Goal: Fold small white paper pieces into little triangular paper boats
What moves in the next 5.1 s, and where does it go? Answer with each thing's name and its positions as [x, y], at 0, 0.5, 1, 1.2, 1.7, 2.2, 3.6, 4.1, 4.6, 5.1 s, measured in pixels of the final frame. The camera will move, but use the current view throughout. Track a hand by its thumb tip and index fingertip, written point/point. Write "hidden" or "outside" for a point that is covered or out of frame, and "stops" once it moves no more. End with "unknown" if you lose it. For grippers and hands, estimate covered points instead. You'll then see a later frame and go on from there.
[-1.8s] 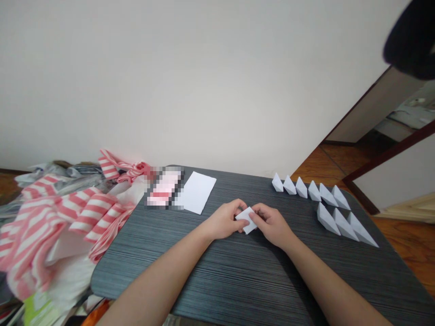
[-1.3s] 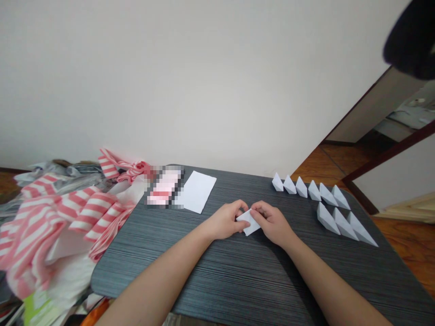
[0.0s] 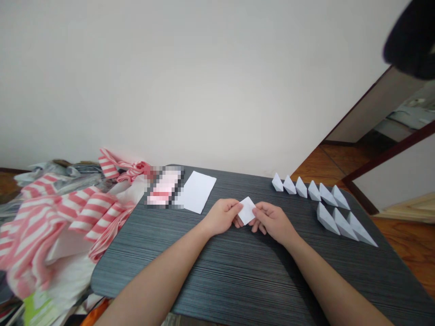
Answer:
right hand: [253, 210]/[253, 216] [253, 210]/[253, 220] [251, 214]/[252, 225] [252, 214]/[254, 225] [252, 214]/[256, 227] [256, 209]/[258, 222] [258, 207]/[257, 212] [257, 210]/[254, 207] [257, 210]/[253, 203] [253, 211]/[255, 222]

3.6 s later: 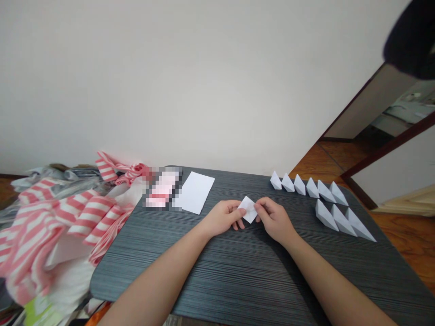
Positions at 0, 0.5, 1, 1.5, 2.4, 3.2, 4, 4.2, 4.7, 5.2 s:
left hand: [248, 210]/[251, 215] [246, 208]/[249, 217] [245, 208]/[246, 217] [245, 207]/[245, 216] [245, 209]/[246, 219] [244, 206]/[244, 217] [242, 207]/[244, 212] [241, 207]/[242, 215] [242, 206]/[242, 215] [244, 208]/[244, 219]
right hand: [256, 206]/[256, 211] [255, 209]/[253, 206] [255, 209]/[251, 202] [252, 210]/[254, 221] [251, 211]/[255, 223] [253, 209]/[256, 222] stops

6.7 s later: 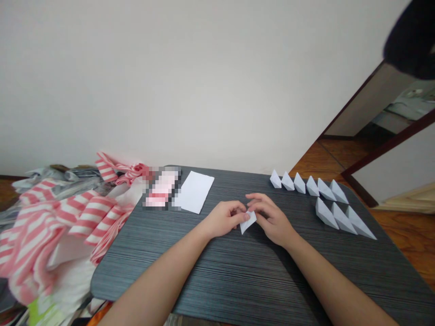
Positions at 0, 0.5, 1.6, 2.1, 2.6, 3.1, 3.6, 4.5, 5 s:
folded white paper boat: [248, 221] [245, 222] [242, 212] [245, 207] stops
left hand: [249, 216]/[248, 219] [246, 211]/[246, 219] [244, 209]/[244, 215] [248, 213]/[249, 215] [244, 208]/[247, 218] stops
right hand: [255, 214]/[248, 212] [252, 213]/[246, 213] [251, 219]/[245, 216] [254, 212]/[252, 217] [254, 211]/[254, 217] [252, 210]/[253, 214] [253, 210]/[254, 214] [250, 211]/[251, 223] [249, 214]/[252, 224]

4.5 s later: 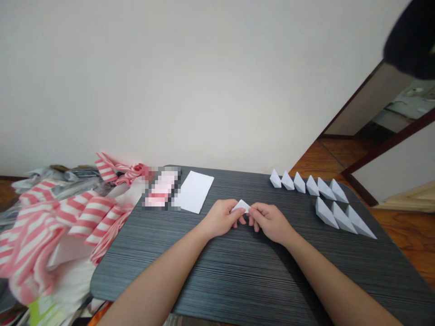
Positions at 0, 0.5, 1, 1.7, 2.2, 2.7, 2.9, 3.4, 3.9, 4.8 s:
left hand: [244, 209]/[244, 218] [244, 209]/[243, 219] [246, 212]/[246, 220] [244, 207]/[246, 214] [243, 205]/[244, 215] [242, 205]/[244, 214] [242, 206]/[242, 215] [246, 211]/[245, 219] [243, 207]/[243, 219] [242, 205]/[244, 201]

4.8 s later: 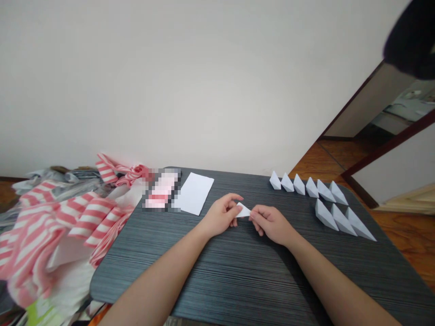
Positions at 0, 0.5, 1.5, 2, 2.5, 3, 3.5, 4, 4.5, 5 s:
folded white paper boat: [243, 211] [246, 216] [246, 214] [246, 212] [244, 206] [245, 214] [246, 217] [248, 219] [247, 218] [245, 213]
left hand: [242, 206]/[244, 202] [245, 211]/[243, 213] [252, 227]/[244, 217] [247, 214]/[241, 212] [245, 209]/[245, 200] [249, 218]/[249, 222] [250, 220]/[250, 226] [250, 222]/[248, 228] [248, 213]/[248, 218] [240, 204]/[243, 210]
right hand: [251, 213]/[252, 222] [248, 216]/[246, 213] [249, 215]/[248, 215] [251, 214]/[246, 205] [255, 213]/[244, 205] [250, 213]/[249, 219] [250, 213]/[250, 218] [250, 213]/[250, 220] [250, 213]/[252, 220] [254, 208]/[254, 217]

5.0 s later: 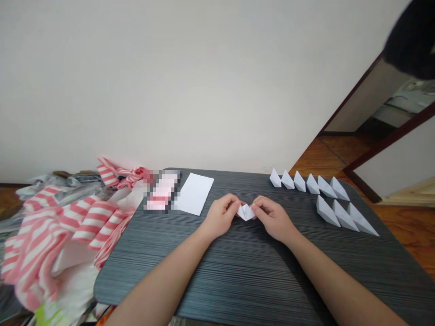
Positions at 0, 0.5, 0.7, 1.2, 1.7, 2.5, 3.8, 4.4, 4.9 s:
folded white paper boat: [245, 212] [244, 200] [244, 200] [246, 200] [248, 201] [247, 203] [247, 212] [247, 207] [248, 209]
left hand: [241, 203]/[243, 209] [231, 192]/[229, 197] [232, 193]/[231, 197] [235, 195]/[233, 198] [236, 197]/[234, 200] [243, 205]/[242, 204] [245, 215]/[247, 220] [242, 209]/[243, 217] [242, 210]/[244, 212]
right hand: [254, 207]/[254, 215] [259, 202]/[259, 204] [261, 201]/[260, 202] [263, 200]/[261, 202] [258, 201]/[253, 209] [254, 206]/[254, 215] [251, 215]/[248, 222] [255, 209]/[254, 216] [255, 209]/[255, 217]

